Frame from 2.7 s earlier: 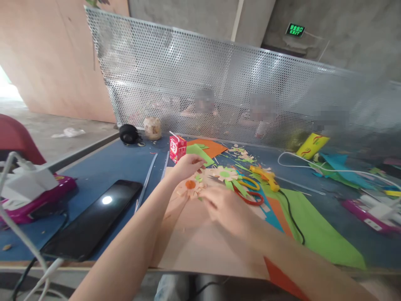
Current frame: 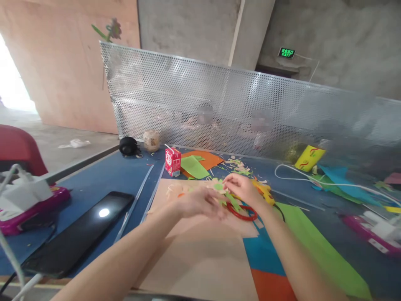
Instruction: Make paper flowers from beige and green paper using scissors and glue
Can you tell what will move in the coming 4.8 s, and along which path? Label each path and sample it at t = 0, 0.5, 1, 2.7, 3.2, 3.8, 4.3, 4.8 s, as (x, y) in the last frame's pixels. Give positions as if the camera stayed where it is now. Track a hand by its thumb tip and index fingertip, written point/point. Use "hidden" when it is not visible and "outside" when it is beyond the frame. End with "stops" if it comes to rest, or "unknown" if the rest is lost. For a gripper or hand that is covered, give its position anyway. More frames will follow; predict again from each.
beige and green paper flower with ribbon tails: (219, 186) (219, 186) (219, 186) (219, 186) (218, 186) (219, 184) (245, 165) (254, 161)
right hand: (226, 184)/(224, 185) (218, 211)/(207, 211) (212, 214)/(208, 219) (210, 165)/(210, 165) (224, 187)/(228, 183) (231, 182)/(229, 175) (259, 162)/(262, 158) (266, 159)/(270, 157)

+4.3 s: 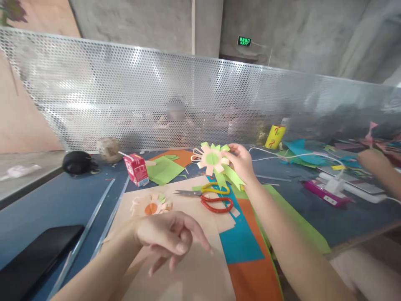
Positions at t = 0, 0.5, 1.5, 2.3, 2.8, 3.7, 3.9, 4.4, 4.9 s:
beige and green paper flower with ribbon tails: (212, 158) (220, 151) (224, 152) (223, 154) (221, 156) (223, 155) (222, 156) (234, 151) (283, 158)
left hand: (183, 253)/(208, 253) (179, 196)/(185, 192) (191, 182)/(194, 178) (185, 190)/(195, 180) (182, 191)/(194, 172) (176, 192)/(195, 176) (171, 192)/(197, 178) (189, 185)/(195, 170) (195, 186)/(195, 170)
right hand: (224, 152)/(227, 147) (229, 148)/(233, 145) (231, 149)/(235, 146) (229, 151)/(233, 147) (228, 152)/(231, 147) (230, 152)/(233, 147) (229, 152)/(232, 147) (236, 148)/(237, 145) (265, 138)/(251, 137)

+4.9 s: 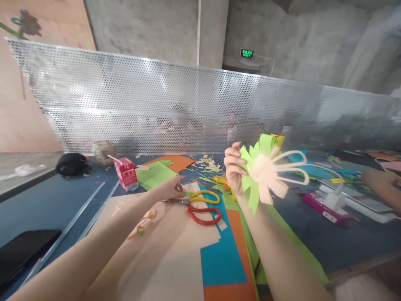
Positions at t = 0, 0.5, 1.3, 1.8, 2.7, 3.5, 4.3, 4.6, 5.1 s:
beige and green paper flower with ribbon tails: (263, 170) (239, 192) (196, 194) (201, 203) (215, 230) (187, 211) (211, 212) (199, 215) (187, 216)
left hand: (184, 195)/(186, 177) (189, 177)/(189, 169) (172, 195)/(177, 181) (181, 212)/(184, 191) (184, 233)/(177, 249) (179, 226)/(177, 249) (177, 224)/(193, 221) (186, 234)/(179, 246) (182, 242)/(159, 255)
right hand: (250, 147)/(236, 146) (229, 157)/(221, 156) (200, 173)/(203, 165) unknown

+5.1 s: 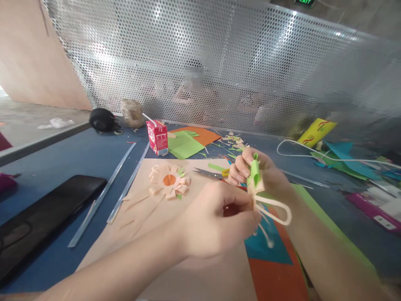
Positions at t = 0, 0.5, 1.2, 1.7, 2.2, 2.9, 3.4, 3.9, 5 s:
beige and green paper flower with ribbon tails: (254, 191) (260, 191) (314, 200) (310, 224) (315, 221) (319, 217) (300, 203) (292, 199) (296, 204)
left hand: (254, 218)/(234, 227) (241, 203)/(231, 216) (216, 190)/(211, 204) (269, 221)/(259, 229) (258, 192)/(271, 204) (256, 186)/(256, 193) (270, 225)/(253, 232) (261, 205)/(256, 216) (257, 186)/(259, 193)
right hand: (250, 172)/(253, 166) (264, 158)/(262, 161) (295, 152)/(297, 161) (288, 169)/(277, 175) (293, 161)/(290, 170) (303, 163)/(298, 170) (287, 156)/(278, 165) (283, 157)/(280, 165) (285, 154)/(282, 165)

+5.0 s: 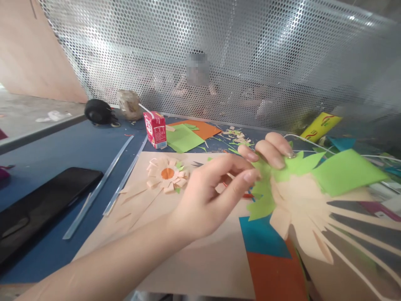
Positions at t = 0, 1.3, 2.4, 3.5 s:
beige and green paper flower with ribbon tails: (298, 199) (254, 153) (215, 177) (206, 177)
left hand: (258, 179)/(259, 187) (207, 117)/(222, 132) (219, 153)/(232, 159) (200, 156)/(202, 155)
right hand: (289, 145)/(285, 158) (254, 143)/(258, 139) (228, 157)/(217, 150) unknown

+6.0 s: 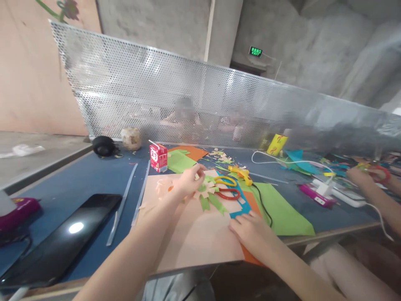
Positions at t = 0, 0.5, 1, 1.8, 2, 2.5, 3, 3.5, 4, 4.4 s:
beige and green paper flower with ribbon tails: (204, 189) (204, 189) (204, 189) (203, 188) (203, 189) (203, 185) (205, 188) (210, 196) stops
small green paper strip: hidden hidden hidden hidden hidden hidden (207, 172) (209, 166) (204, 169) (200, 167)
left hand: (202, 177)/(207, 173) (210, 185)/(212, 188) (193, 167)/(195, 165) (199, 177)/(199, 170) (200, 178)/(200, 169) (204, 171)/(202, 163) (207, 169)/(204, 167) (210, 171)/(207, 171) (212, 169)/(207, 166) (200, 161)/(197, 162)

